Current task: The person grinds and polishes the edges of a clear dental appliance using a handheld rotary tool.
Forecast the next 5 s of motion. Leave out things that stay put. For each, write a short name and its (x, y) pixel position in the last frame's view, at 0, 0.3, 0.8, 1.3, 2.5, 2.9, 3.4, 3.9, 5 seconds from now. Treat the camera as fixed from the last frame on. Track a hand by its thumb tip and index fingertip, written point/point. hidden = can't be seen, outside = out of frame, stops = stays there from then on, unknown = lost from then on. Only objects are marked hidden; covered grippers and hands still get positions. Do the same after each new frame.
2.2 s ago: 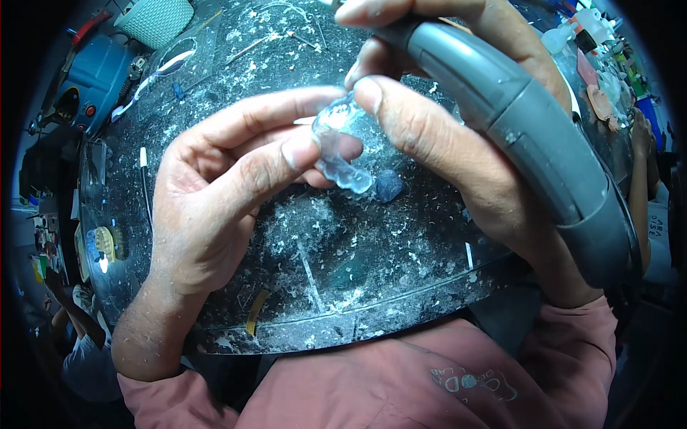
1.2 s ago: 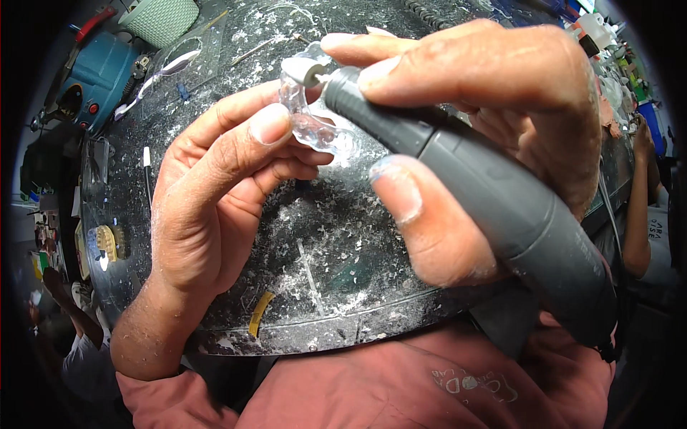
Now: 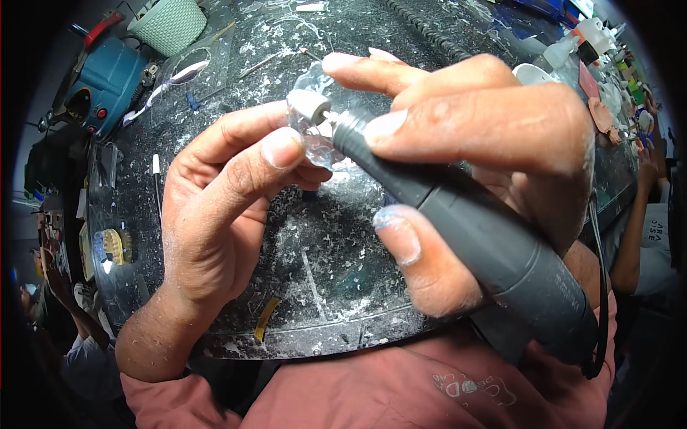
clear dental appliance: (309, 116) (318, 115) (304, 111) (304, 104) (300, 126) (315, 130) (305, 132) (302, 125) (308, 146)
gray handheld rotary tool: (462, 220) (465, 229) (455, 232) (461, 240) (482, 227) (476, 238) (461, 234) (462, 234) (467, 215)
left hand: (265, 149)/(297, 112) (277, 155)/(307, 120) (267, 160)/(293, 116) (276, 166)/(279, 105) (257, 162)/(283, 110) (252, 149)/(286, 111) (250, 151)/(285, 108) (268, 172)/(292, 101) (274, 152)/(291, 105)
right hand: (398, 221)/(408, 126) (410, 202)/(434, 113) (513, 183)/(405, 88) (452, 135)/(380, 71) (475, 193)/(405, 38) (415, 178)/(358, 99) (414, 200)/(362, 162) (449, 180)/(406, 149) (394, 209)/(435, 148)

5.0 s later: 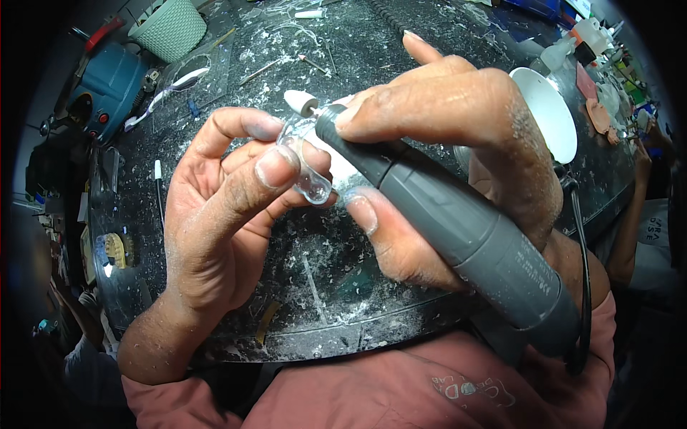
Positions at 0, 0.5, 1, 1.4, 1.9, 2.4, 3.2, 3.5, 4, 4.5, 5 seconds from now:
clear dental appliance: (298, 152) (284, 133) (284, 134) (281, 135) (286, 142) (283, 143) (276, 136) (287, 138) (289, 144) (263, 127) (270, 148)
gray handheld rotary tool: (445, 212) (441, 206) (432, 222) (425, 223) (431, 220) (434, 217) (429, 225) (445, 202) (446, 194) (454, 203) (455, 205)
left hand: (265, 159)/(282, 113) (278, 167)/(293, 105) (251, 143)/(295, 95) (243, 142)/(298, 100) (259, 154)/(295, 102) (262, 169)/(288, 89) (267, 167)/(278, 90) (293, 187)/(264, 85) (296, 177)/(292, 89) (263, 163)/(228, 79) (261, 184)/(238, 119)
right hand: (378, 210)/(408, 150) (383, 166)/(428, 122) (380, 208)/(327, 154) (365, 207)/(319, 156) (377, 222)/(361, 143) (367, 241)/(349, 193) (371, 221)/(364, 161) (309, 224)/(292, 159) (359, 158)/(337, 116) (397, 226)/(405, 130) (379, 253)/(361, 167)

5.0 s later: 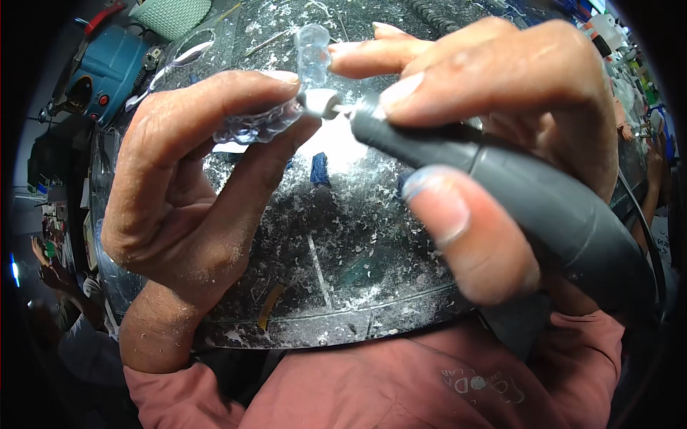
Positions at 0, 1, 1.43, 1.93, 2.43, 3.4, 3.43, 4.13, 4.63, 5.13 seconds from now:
clear dental appliance: (290, 105) (315, 85) (307, 67) (288, 77) (282, 87) (320, 108) (330, 106) (340, 99) (328, 90) (329, 79)
gray handheld rotary tool: (510, 182) (484, 140) (497, 128) (493, 188) (478, 227) (563, 97) (560, 83) (544, 97) (489, 194) (505, 216)
left hand: (275, 151)/(252, 73) (276, 138)/(289, 95) (269, 132)/(275, 87) (294, 159)/(256, 94) (297, 166)/(253, 118) (312, 156)/(278, 86) (315, 162)/(290, 92) (275, 116)/(297, 87) (307, 139)/(289, 99) (311, 164)/(276, 112)
right hand: (415, 234)/(406, 128) (428, 163)/(375, 101) (401, 159)/(375, 69) (401, 207)/(377, 130) (378, 226)/(345, 178) (419, 66)/(388, 2) (447, 49)/outside (433, 53)/outside (425, 185)/(416, 84) (418, 187)/(418, 80)

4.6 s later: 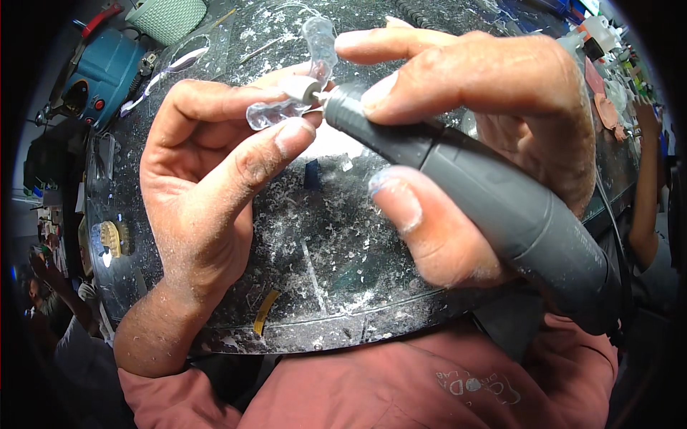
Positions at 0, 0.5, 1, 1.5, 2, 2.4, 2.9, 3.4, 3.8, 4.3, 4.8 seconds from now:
clear dental appliance: (306, 86) (306, 74) (294, 62) (334, 104) (333, 102) (318, 102) (316, 96) (310, 87) (357, 111) (298, 67) (273, 81)
gray handheld rotary tool: (478, 188) (496, 210) (458, 225) (534, 99) (527, 104) (537, 109) (473, 187) (481, 215) (515, 245) (484, 215) (433, 215)
left hand: (288, 137)/(270, 97) (291, 163)/(257, 110) (284, 137)/(244, 106) (309, 151)/(302, 96) (309, 123)/(340, 97) (289, 124)/(324, 88) (280, 130)/(314, 84) (282, 137)/(307, 74) (326, 167)/(332, 83) (280, 155)/(294, 72) (257, 151)/(266, 79)
right hand: (410, 182)/(392, 72) (401, 183)/(394, 68) (361, 153)/(350, 46) (402, 110)/(400, 22) (383, 116)/(378, 24) (390, 124)/(382, 9) (373, 171)/(359, 67) (369, 213)/(359, 54) (413, 246)/(429, 100) (382, 225)/(352, 33) (367, 255)/(339, 7)

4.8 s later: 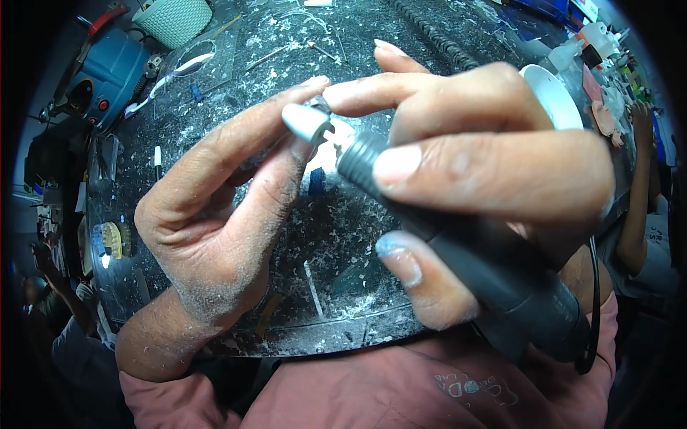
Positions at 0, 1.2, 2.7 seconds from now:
clear dental appliance: (319, 107) (303, 143) (362, 136)
gray handheld rotary tool: (472, 247) (489, 240) (528, 134)
left hand: (293, 169)/(298, 96) (322, 161)/(290, 107) (360, 161)/(340, 89)
right hand: (407, 271)/(410, 60) (415, 243)/(408, 158) (414, 101)/(385, 53)

